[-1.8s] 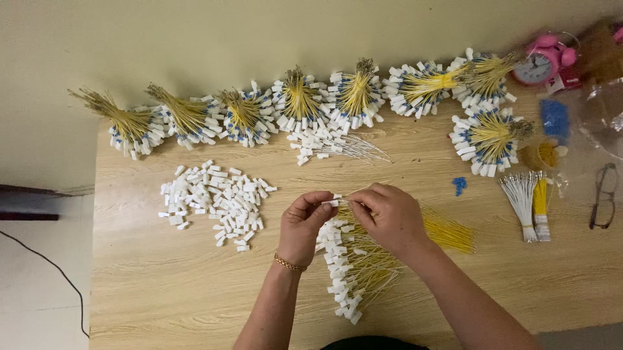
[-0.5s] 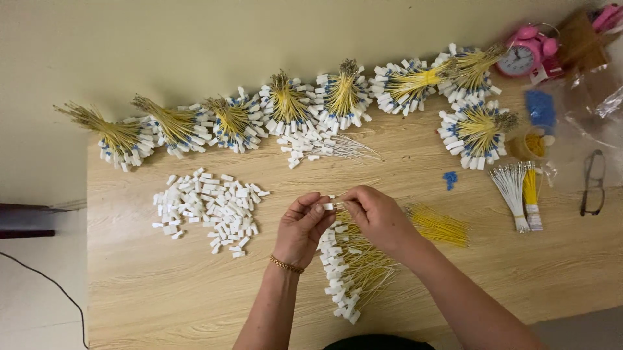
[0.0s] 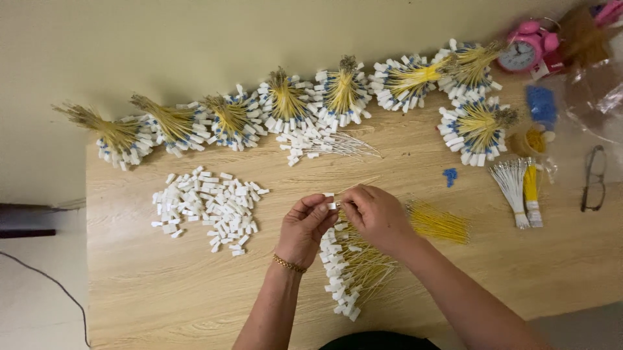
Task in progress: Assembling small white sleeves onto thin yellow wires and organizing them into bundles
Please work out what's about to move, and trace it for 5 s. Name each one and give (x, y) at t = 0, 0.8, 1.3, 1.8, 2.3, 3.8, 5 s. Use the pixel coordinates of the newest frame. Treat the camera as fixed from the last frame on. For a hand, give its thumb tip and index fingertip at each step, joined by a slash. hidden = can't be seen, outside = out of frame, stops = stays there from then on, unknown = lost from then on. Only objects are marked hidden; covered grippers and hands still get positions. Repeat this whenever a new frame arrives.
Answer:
thin yellow wire: (342, 204) (352, 215) hidden hidden hidden hidden hidden
few thin yellow wires: hidden hidden (422, 213) (429, 201) (425, 171) (349, 200) (348, 203)
left hand: (325, 207)/(323, 198) (334, 214)/(332, 207) (318, 203)/(321, 196) (295, 163)/(290, 151) (297, 158)/(295, 151) (316, 207)/(315, 197) (326, 209)/(326, 196)
right hand: (343, 204)/(343, 203) (355, 209)/(359, 214) (422, 204)/(426, 204) (431, 200)/(437, 199) (424, 177)/(423, 171) (338, 205)/(338, 201) (340, 205)/(339, 205)

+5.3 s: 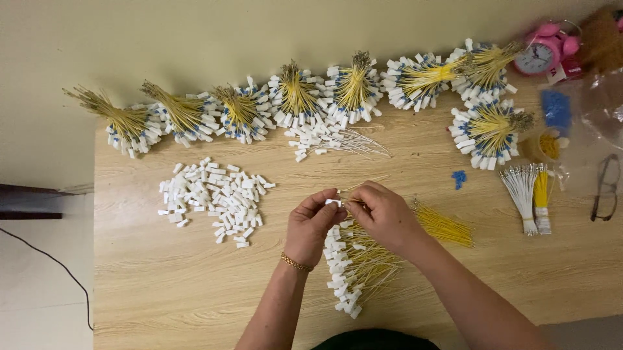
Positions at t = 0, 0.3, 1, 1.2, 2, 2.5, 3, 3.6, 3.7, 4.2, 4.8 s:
white sleeve with wire: hidden hidden hidden hidden (312, 169) (339, 202) (339, 207) (332, 201) (333, 200) (338, 204) (321, 214)
few thin yellow wires: (354, 201) (350, 202) (376, 174) (376, 171) (357, 174) (353, 196) (355, 203) (358, 199) (358, 198) (356, 199) (371, 190)
left hand: (335, 205)/(335, 192) (338, 208)/(336, 195) (305, 152)/(302, 145) (308, 153)/(305, 145) (314, 171)/(316, 165) (333, 197)/(336, 192) (332, 203)/(335, 200) (325, 200)/(327, 191) (326, 200)/(327, 190) (331, 204)/(332, 196) (333, 209)/(333, 204)
right hand: (348, 205)/(350, 205) (344, 206)/(349, 208) (375, 177)/(376, 177) (377, 173)/(374, 172) (353, 175)/(349, 172) (347, 196)/(343, 192) (348, 207)/(346, 203) (354, 204)/(354, 202) (355, 203)/(354, 200) (353, 206)/(354, 205) (371, 191)/(366, 190)

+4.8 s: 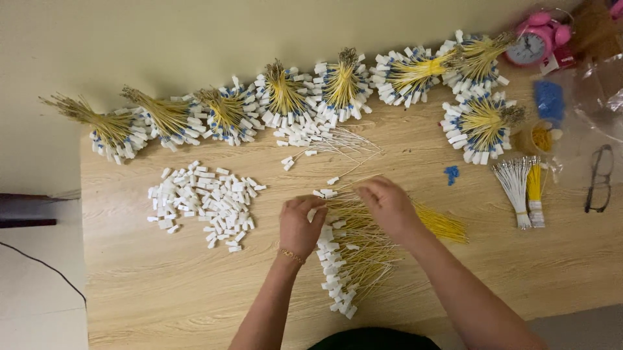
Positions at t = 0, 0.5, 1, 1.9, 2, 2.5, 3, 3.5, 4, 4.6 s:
white sleeve with wire: (333, 180) (327, 177) (323, 190) (324, 198) (325, 199) (327, 201) (331, 203) (335, 205) hidden hidden
few thin yellow wires: (362, 189) (365, 182) (353, 185) (342, 198) (342, 198) (342, 200) (343, 201) (345, 204) hidden hidden
left hand: (325, 209)/(325, 204) (333, 181)/(328, 179) (324, 192)/(325, 184) (317, 199)/(320, 193) (316, 199)/(320, 195) (319, 200)/(324, 195) (324, 202)/(327, 198) (329, 203)/(331, 201) (307, 171)/(303, 164) (314, 163)/(310, 158)
right hand: (362, 190)/(357, 189) (364, 182)/(360, 179) (352, 187)/(349, 187) (342, 200)/(341, 200) (342, 201)/(342, 201) (344, 201)/(342, 202) (346, 205)/(345, 202) (344, 207)/(345, 204) (352, 213)/(354, 214) (418, 212)/(422, 209)

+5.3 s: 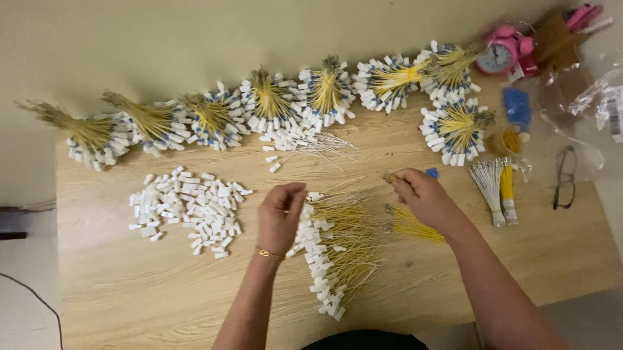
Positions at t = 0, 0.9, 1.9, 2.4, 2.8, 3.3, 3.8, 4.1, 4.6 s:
white sleeve with wire: (303, 191) (323, 198) (319, 204) (323, 207) (307, 204) hidden hidden hidden hidden
white sleeve with wire: hidden hidden hidden hidden hidden hidden (278, 149) (293, 168) (311, 200)
small bunch of yellow wires: (395, 181) (345, 194) (337, 197) (335, 202) (357, 176) (352, 173) (342, 173) (338, 178) (327, 201)
left hand: (304, 192)/(303, 183) (323, 199)/(324, 198) (313, 199)/(318, 198) (320, 204)/(322, 205) (310, 204)/(311, 203) (285, 146)/(283, 138) (278, 155)/(276, 145) (297, 180)/(297, 165) (309, 201)/(310, 196)
right hand: (395, 182)/(393, 181) (334, 202)/(336, 200) (331, 201)/(329, 198) (332, 207)/(334, 208) (357, 176)/(353, 182) (346, 176)/(344, 176) (337, 178)/(335, 181) (335, 183)/(333, 183) (323, 203)/(321, 207)

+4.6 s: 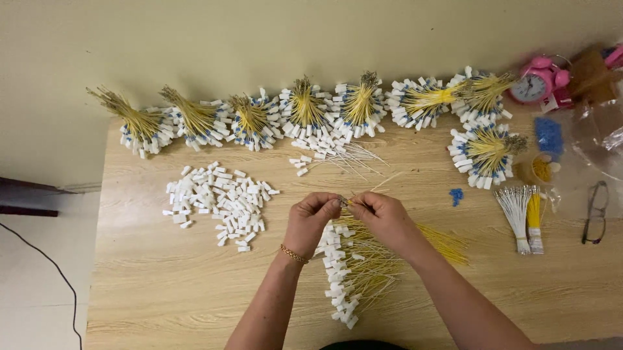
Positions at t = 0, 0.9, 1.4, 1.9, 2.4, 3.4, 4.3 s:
white sleeve with wire: (340, 202) (342, 204) (343, 206) (341, 205) (339, 207) (345, 216) hidden
small bunch of yellow wires: (356, 203) (358, 206) (362, 204) (364, 206) (363, 205) (358, 209) (374, 180)
left hand: (338, 202)/(339, 198) (341, 208)/(341, 209) (340, 207)/(340, 208) (334, 206)/(332, 198) (332, 204)/(331, 197) (339, 211)/(338, 211) (313, 162)/(312, 158)
right hand: (353, 205)/(350, 209) (349, 212)/(352, 214) (356, 208)/(358, 213) (355, 208)/(357, 204) (356, 210)/(357, 206) (354, 213)/(355, 213) (373, 187)/(372, 187)

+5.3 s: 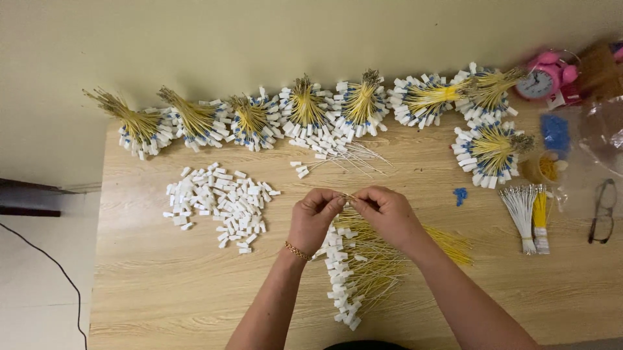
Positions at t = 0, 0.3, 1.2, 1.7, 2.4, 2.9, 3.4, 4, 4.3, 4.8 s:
small bunch of yellow wires: (357, 199) (359, 202) (360, 203) (363, 200) (364, 200) (362, 196) (360, 205) (382, 183) (379, 180) (376, 183)
left hand: (343, 200)/(342, 198) (342, 201)/(342, 198) (343, 203)/(344, 199) (335, 202)/(333, 190) (335, 205)/(335, 190) (339, 206)/(336, 193) (347, 214)/(342, 205) (321, 192)/(320, 185) (293, 168)/(296, 160) (297, 168)/(297, 162)
right hand: (354, 202)/(352, 203) (354, 206)/(351, 207) (348, 207)/(352, 203) (357, 202)/(358, 198) (358, 204)/(358, 202) (357, 202)/(358, 208) (355, 210)/(362, 215) (377, 187)/(376, 179) (372, 184)/(371, 185) (363, 184)/(362, 185)

